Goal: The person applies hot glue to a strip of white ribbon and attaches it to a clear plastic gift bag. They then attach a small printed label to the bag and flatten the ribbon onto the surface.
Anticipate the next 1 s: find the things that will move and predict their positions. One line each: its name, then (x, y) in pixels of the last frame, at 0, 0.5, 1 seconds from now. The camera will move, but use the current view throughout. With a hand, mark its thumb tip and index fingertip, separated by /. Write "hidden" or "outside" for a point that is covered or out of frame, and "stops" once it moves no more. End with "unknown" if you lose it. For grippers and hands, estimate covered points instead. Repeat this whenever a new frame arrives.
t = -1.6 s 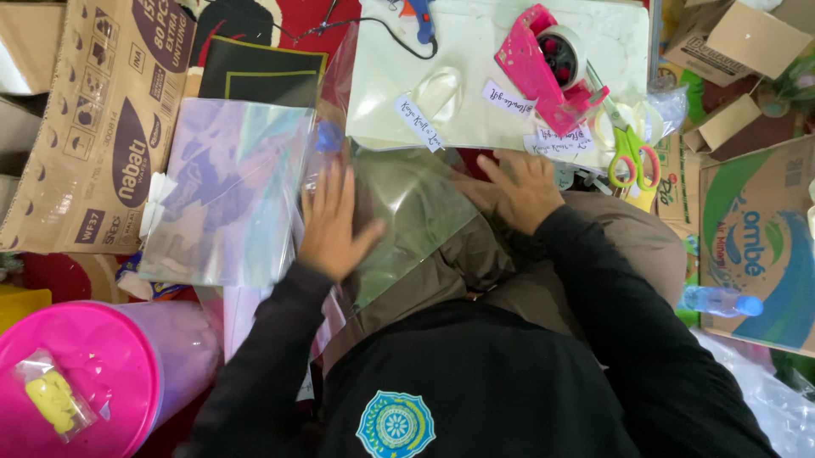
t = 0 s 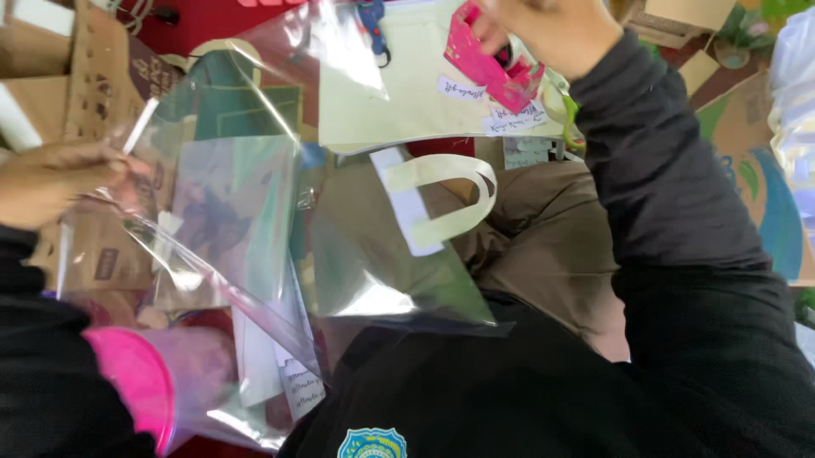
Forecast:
clear gift bag with white ribbon handles: (388, 248) (391, 235) (356, 203)
clear plastic wrapping sleeve: (261, 159) (270, 248) (262, 209)
left hand: (123, 172)/(145, 171) (228, 177)/(237, 179) (212, 183)/(221, 181)

